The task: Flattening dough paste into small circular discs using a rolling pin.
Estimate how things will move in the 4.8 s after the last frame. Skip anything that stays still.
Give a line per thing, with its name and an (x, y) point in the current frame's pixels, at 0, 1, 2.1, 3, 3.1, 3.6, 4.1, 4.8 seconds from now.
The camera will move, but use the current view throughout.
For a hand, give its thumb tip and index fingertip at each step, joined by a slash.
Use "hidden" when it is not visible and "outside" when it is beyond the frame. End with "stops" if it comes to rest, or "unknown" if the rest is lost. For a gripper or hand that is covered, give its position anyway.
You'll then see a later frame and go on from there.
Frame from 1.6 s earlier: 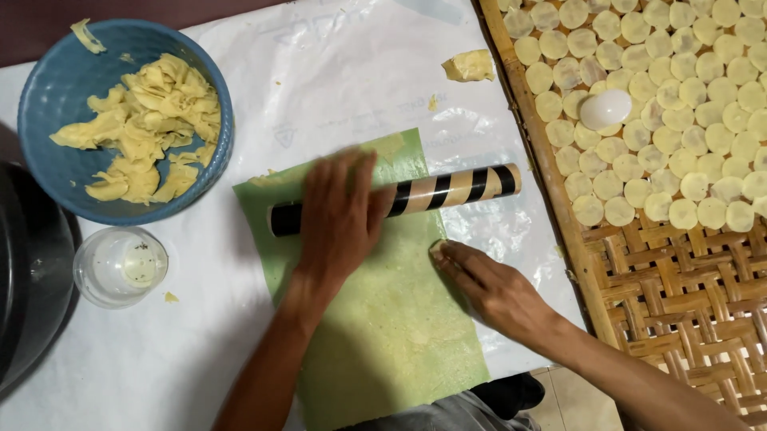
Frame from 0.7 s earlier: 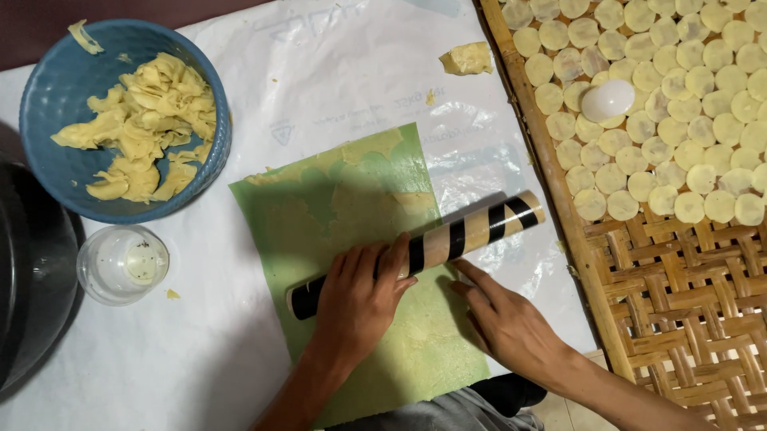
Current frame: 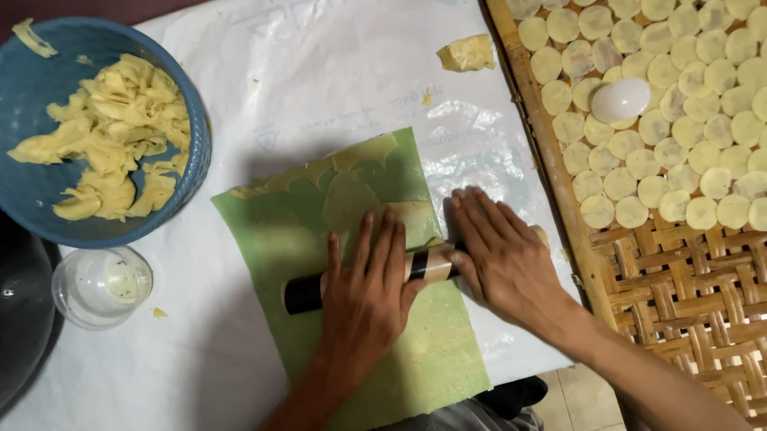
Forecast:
black-striped rolling pin: (415, 268) (427, 278) (422, 281) (411, 212) (408, 208) (390, 193) (399, 188) (393, 181)
left hand: (428, 276)/(400, 224) (444, 307)/(407, 257) (398, 294)/(406, 267) (395, 183)/(357, 132) (390, 175)/(346, 123) (388, 217)/(368, 185) (386, 224)/(363, 176) (375, 189)/(362, 147)
right hand: (449, 254)/(450, 200) (461, 287)/(478, 223) (475, 288)/(478, 245) (430, 157)/(432, 101) (426, 144)/(433, 88) (462, 125)/(451, 88) (466, 314)/(484, 306) (405, 120)/(407, 62)

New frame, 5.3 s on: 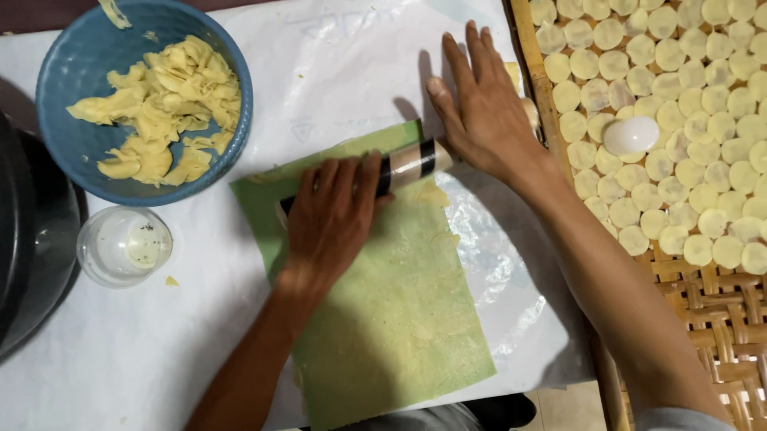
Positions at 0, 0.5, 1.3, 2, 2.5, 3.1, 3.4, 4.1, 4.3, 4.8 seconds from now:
black-striped rolling pin: (407, 165) (415, 189) (426, 213) (405, 215) (425, 256) (442, 275) (461, 299) (414, 222) (406, 208) (415, 238)
green plastic sheet with flattened dough: (363, 275) (363, 275) (363, 275) (363, 275) (363, 275) (363, 275) (363, 275) (363, 275) (363, 275) (376, 286)
left hand: (389, 192)/(373, 153) (396, 194)/(364, 148) (405, 241)/(392, 204) (405, 225)/(368, 175) (425, 282)/(392, 230) (453, 315)/(410, 267) (441, 343)/(436, 307) (398, 203)/(363, 148) (379, 163)/(327, 111) (372, 253)/(388, 229)
right hand: (433, 82)/(449, 34) (436, 147)/(444, 91) (472, 191)/(465, 167) (457, 202)/(458, 149) (483, 235)/(479, 189) (479, 261)/(483, 206) (513, 314)/(520, 267) (414, 190)/(418, 132) (408, 149)/(410, 91) (430, 170)/(433, 118)

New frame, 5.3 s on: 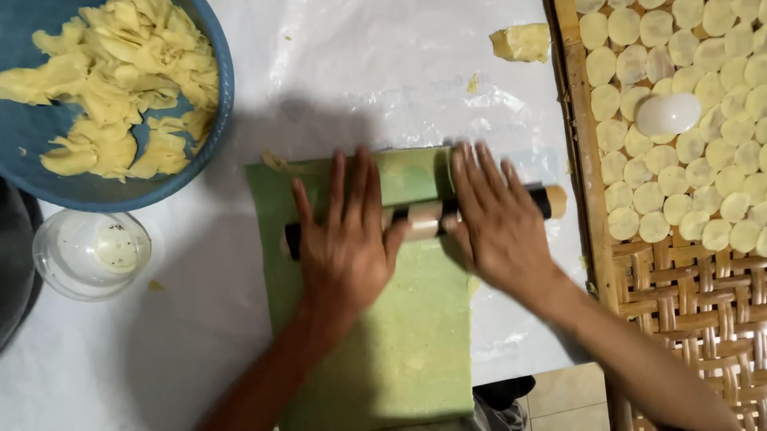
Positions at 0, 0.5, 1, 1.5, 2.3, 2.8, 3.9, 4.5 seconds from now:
black-striped rolling pin: (424, 221) (428, 220) (422, 179) (429, 267) (442, 206) (433, 182) (416, 187) (488, 119)
small wad of dough scraps: hidden hidden hidden hidden (487, 237) (487, 237) (487, 237) (503, 225)
left hand: (415, 218)/(373, 161) (420, 224)/(382, 167) (388, 199)/(387, 156) (395, 284)/(395, 243) (457, 232)/(436, 186) (418, 216)/(401, 165) (397, 218)/(391, 148) (461, 169)/(439, 149)
right hand: (446, 222)/(455, 155) (448, 223)/(462, 158) (535, 119)/(515, 67) (480, 283)/(482, 248) (621, 145)/(604, 86) (547, 247)/(557, 215) (529, 214)/(529, 184) (492, 218)/(496, 191)

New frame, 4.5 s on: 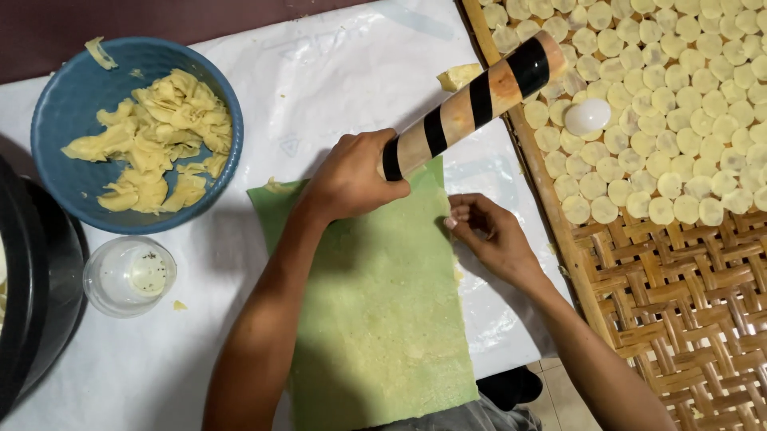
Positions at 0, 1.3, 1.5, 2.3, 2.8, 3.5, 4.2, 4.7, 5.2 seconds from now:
black-striped rolling pin: (422, 141) (278, 176) (254, 275) (237, 278) (235, 274) (234, 269) (259, 227) (275, 221) (275, 232)
green plastic sheet with flattened dough: (367, 297) (366, 308) (365, 312) (362, 312) (365, 308) (370, 295) (389, 258) (390, 246) (390, 246)
small wad of dough scraps: (453, 225) (450, 241) (445, 250) (456, 283) (460, 266) (468, 275) (372, 211) (370, 198) (356, 201)
left hand: (408, 182)/(389, 170) (286, 242)/(260, 220) (275, 311)/(248, 278) (274, 306)/(265, 286) (279, 297)/(269, 269) (282, 288)/(273, 266) (307, 252)/(296, 242) (305, 270)/(289, 251) (301, 271)/(287, 267)
right hand: (449, 225)/(450, 202) (454, 259)/(444, 231) (450, 268)/(440, 233) (462, 271)/(445, 265) (458, 264)/(455, 274) (462, 281)/(451, 270) (375, 212)/(375, 206) (385, 230)/(373, 212) (353, 212)/(367, 228)

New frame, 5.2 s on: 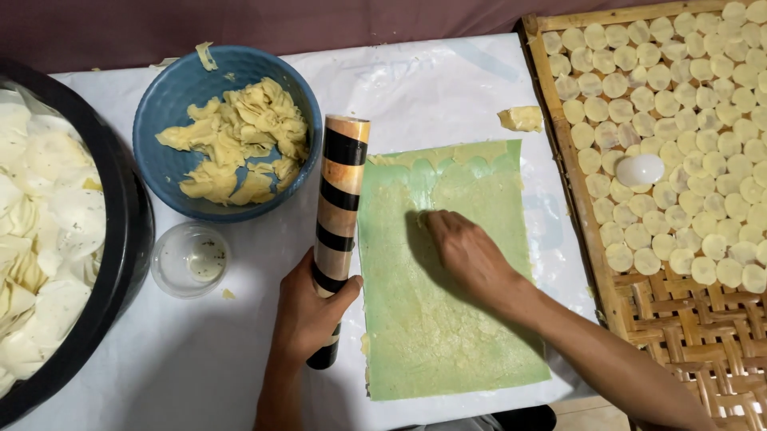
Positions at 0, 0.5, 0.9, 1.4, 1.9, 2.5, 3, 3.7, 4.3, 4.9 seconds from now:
black-striped rolling pin: (336, 239) (365, 227) (383, 216) (382, 215) (384, 214) (386, 212) (389, 218) (397, 251) (394, 245) (399, 251)
left hand: (356, 280)/(342, 274) (378, 259)/(346, 245) (392, 237)/(368, 212) (393, 234)/(367, 214) (394, 235)/(369, 214) (393, 235)/(370, 209) (395, 237)/(386, 203) (424, 281)/(402, 231) (399, 224)/(378, 180) (420, 237)/(386, 191)
right hand: (413, 229)/(423, 247) (429, 243)/(423, 235) (447, 251)/(442, 246) (437, 228)/(442, 231) (433, 240)/(425, 230) (426, 226)/(426, 223) (463, 263)/(454, 251) (443, 254)/(460, 201) (437, 201)/(448, 151) (439, 223)/(456, 169)

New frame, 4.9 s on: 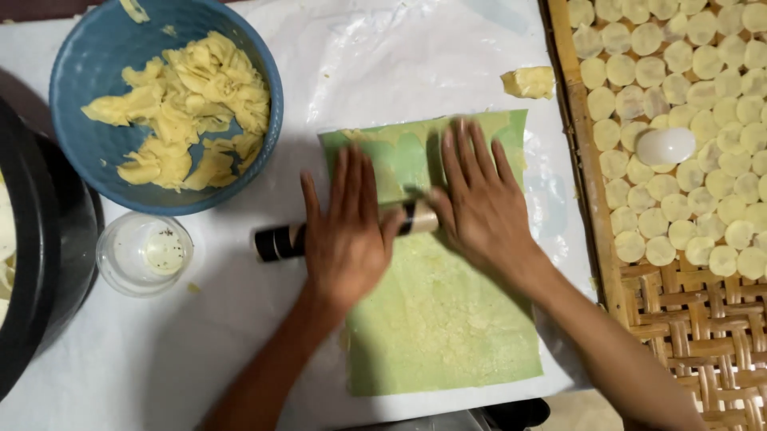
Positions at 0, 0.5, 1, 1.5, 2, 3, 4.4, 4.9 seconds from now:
black-striped rolling pin: (383, 224) (391, 197) (385, 196) (385, 196) (385, 196) (390, 267) (377, 188) (383, 176)
yellow dough chunk: (529, 83) (526, 78) (502, 73) (489, 78) (442, 64) stops
small yellow dough piece: hidden hidden hidden hidden (555, 79) (449, 185) hidden (405, 148)
left hand: (406, 208)/(367, 157) (409, 168)/(366, 106) (478, 125)/(510, 58) (490, 95)/(490, 61) (446, 77)/(442, 39) (406, 286)/(384, 253) (391, 199)/(388, 166) (405, 171)/(380, 124)
right hand: (427, 192)/(445, 130) (540, 113)/(532, 62) (491, 97)/(503, 64) (500, 74)/(507, 56) (567, 80)/(557, 44) (470, 191)/(440, 170) (424, 182)/(432, 125) (420, 154)/(438, 95)

